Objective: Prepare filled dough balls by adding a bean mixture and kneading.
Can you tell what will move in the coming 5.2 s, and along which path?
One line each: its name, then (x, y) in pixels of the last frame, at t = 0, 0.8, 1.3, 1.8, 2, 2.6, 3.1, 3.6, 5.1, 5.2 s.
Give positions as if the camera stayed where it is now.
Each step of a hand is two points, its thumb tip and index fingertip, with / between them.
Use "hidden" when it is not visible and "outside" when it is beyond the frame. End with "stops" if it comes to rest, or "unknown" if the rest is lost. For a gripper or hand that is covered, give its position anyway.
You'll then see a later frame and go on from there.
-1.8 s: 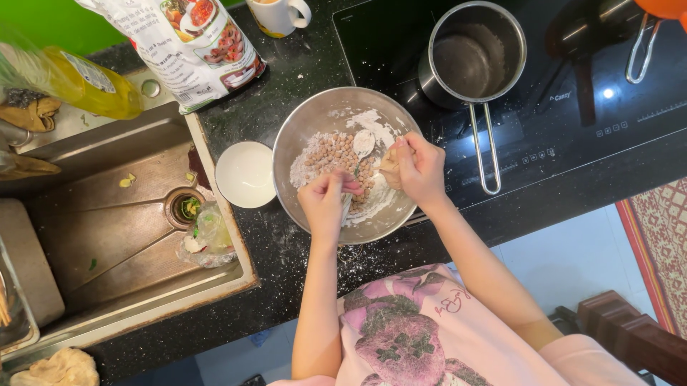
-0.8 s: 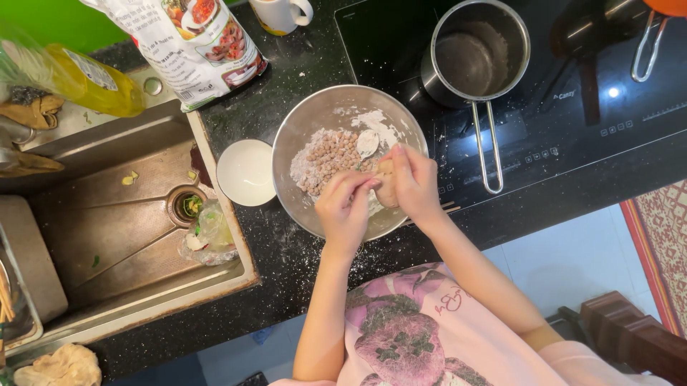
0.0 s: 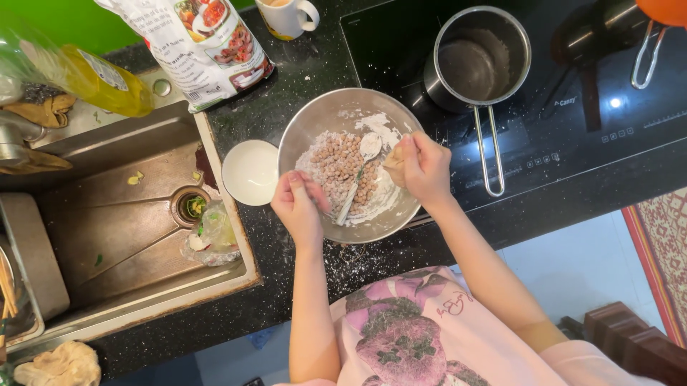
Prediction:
beige lump of dough: (395, 165) (394, 161) (391, 170) (391, 169) (392, 170) (392, 173) (389, 175) (388, 172) (381, 214) (380, 211)
left hand: (292, 172)/(310, 181) (307, 179)/(321, 194) (313, 175)/(327, 180) (318, 167)/(330, 176) (330, 173)/(334, 173) (324, 171)/(335, 171) (327, 171)/(333, 159) (339, 164)/(330, 143) (370, 272)/(379, 211) (378, 241)/(377, 203)
right hand: (407, 136)/(403, 148) (404, 139)/(407, 147) (398, 148)/(402, 157) (398, 148)/(401, 155) (396, 151)/(400, 157) (399, 151)/(402, 157) (396, 152)/(399, 157) (392, 153)/(396, 162) (382, 181)/(374, 185) (383, 182)/(376, 188)

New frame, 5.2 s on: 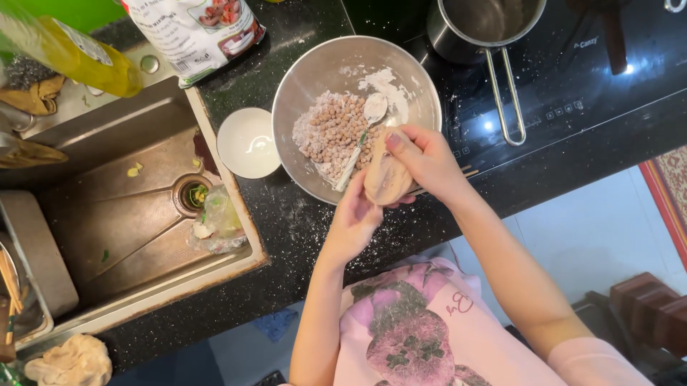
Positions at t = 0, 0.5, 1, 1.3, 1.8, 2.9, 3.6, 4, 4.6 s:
beige lump of dough: (388, 172) (397, 162) (408, 174) (403, 175) (403, 180) (320, 179) (302, 171) (307, 171) (313, 175)
left hand: (388, 203)/(384, 163) (386, 174)/(378, 146) (355, 150)/(383, 163) (359, 139)/(371, 152) (366, 142)/(375, 117) (292, 138)/(312, 155) (284, 133)/(301, 153) (290, 133)/(307, 151) (300, 138)/(313, 156)
right hand: (389, 140)/(382, 149) (415, 128)/(413, 137) (417, 115)/(427, 155) (397, 93)/(405, 133) (420, 100)/(369, 99) (464, 86)/(455, 104) (390, 113)/(396, 109) (390, 112)/(400, 105) (393, 105)/(385, 91)

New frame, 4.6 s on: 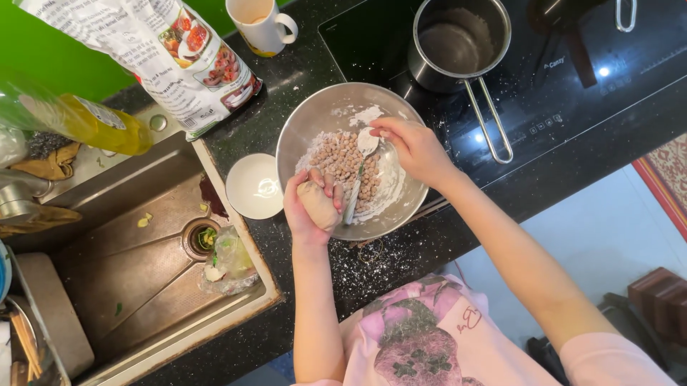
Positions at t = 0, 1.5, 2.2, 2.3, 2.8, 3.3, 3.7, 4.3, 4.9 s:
beige lump of dough: (318, 205) (351, 190) (338, 195) (340, 194) (347, 196) (348, 197) (351, 194) (387, 186) (364, 186)
left hand: (303, 172)/(316, 187) (330, 158)/(347, 169) (323, 160)/(336, 172) (325, 161)/(337, 172) (334, 161)/(345, 173) (336, 162)/(346, 173) (337, 160)/(349, 172) (370, 153)/(382, 166) (345, 158)/(357, 167)
right hand: (384, 133)/(375, 122) (362, 162)/(358, 160) (389, 139)/(386, 134) (389, 137)/(384, 131) (390, 150)/(393, 144) (388, 161)/(396, 150) (396, 137)/(379, 116) (400, 176)/(391, 163) (395, 143)/(393, 143)

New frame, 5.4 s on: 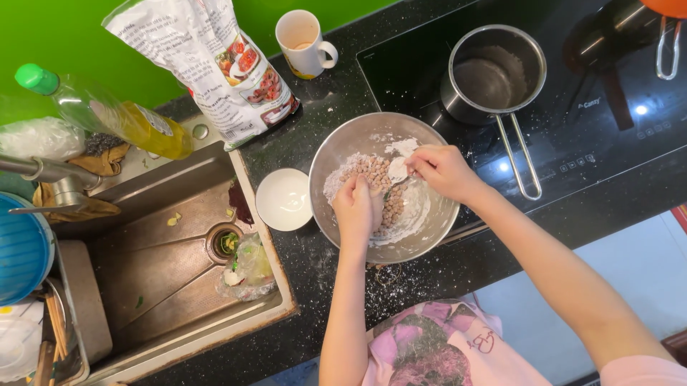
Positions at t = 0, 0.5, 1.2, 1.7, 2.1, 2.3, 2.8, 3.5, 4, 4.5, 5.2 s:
right hand: (412, 162)/(405, 162) (401, 169)/(404, 166) (394, 175)/(401, 170) (397, 169)/(404, 177) (391, 181)/(380, 154) (391, 195)/(379, 169) (391, 199)/(386, 188) (398, 160)/(393, 155) (398, 170)/(398, 167) (396, 172)/(398, 164) (401, 172)/(400, 168)

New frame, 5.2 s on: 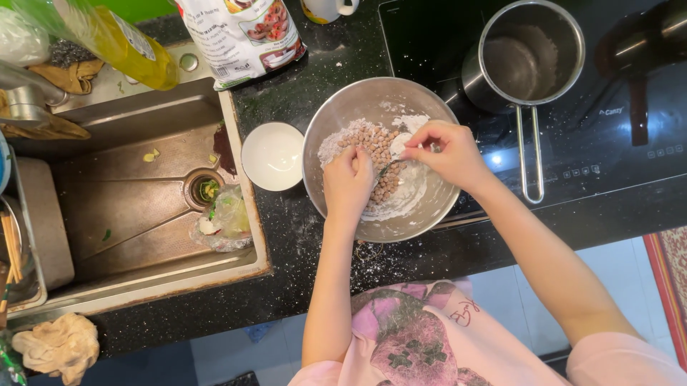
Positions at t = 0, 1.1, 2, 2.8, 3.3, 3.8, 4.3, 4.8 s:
beige lump of dough: (374, 176) (373, 175) (386, 178) (368, 179) (362, 181) stops
left hand: (361, 149)/(363, 156) (361, 147)/(363, 157) (379, 152)/(381, 167) (353, 147)/(362, 160) (346, 149)/(357, 160) (340, 149)/(351, 160) stops
right hand: (407, 152)/(406, 147) (407, 158)/(411, 156) (395, 182)/(391, 167) (410, 131)/(408, 139) (406, 143)/(407, 149) (403, 149)/(404, 146) (406, 143)/(403, 136) (393, 162)/(411, 153)

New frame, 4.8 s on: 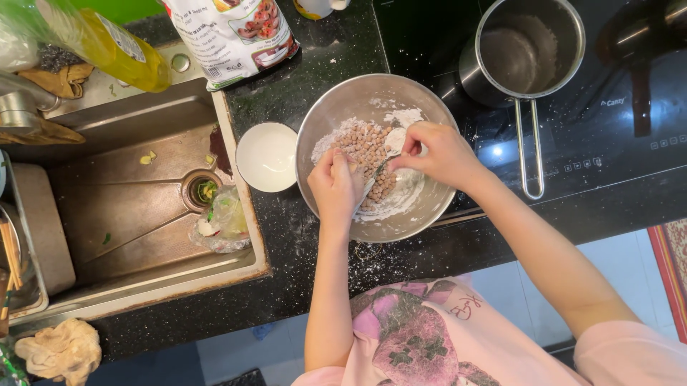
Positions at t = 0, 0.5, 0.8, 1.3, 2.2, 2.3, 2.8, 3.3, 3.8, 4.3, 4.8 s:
beige lump of dough: (357, 184) (361, 182) (361, 184) (385, 183) (336, 173) (333, 172) (327, 172) stops
left hand: (337, 152)/(350, 162) (342, 153)/(354, 161) (344, 154)/(356, 164) (377, 151)/(384, 165) (280, 157)/(327, 151) (274, 160)/(324, 151) (281, 152)/(320, 150) (284, 151)/(317, 153) (285, 151)/(319, 154) (293, 151)/(322, 155) (295, 151)/(324, 155)
right hand: (392, 162)/(410, 153) (399, 147)/(388, 143) (400, 151)/(384, 135) (395, 187)/(391, 168) (409, 134)/(411, 136) (406, 137)/(407, 134) (401, 142)/(404, 142) (396, 149)/(403, 145) (399, 148)/(403, 142) (393, 153)/(409, 156) (390, 167)/(392, 155)

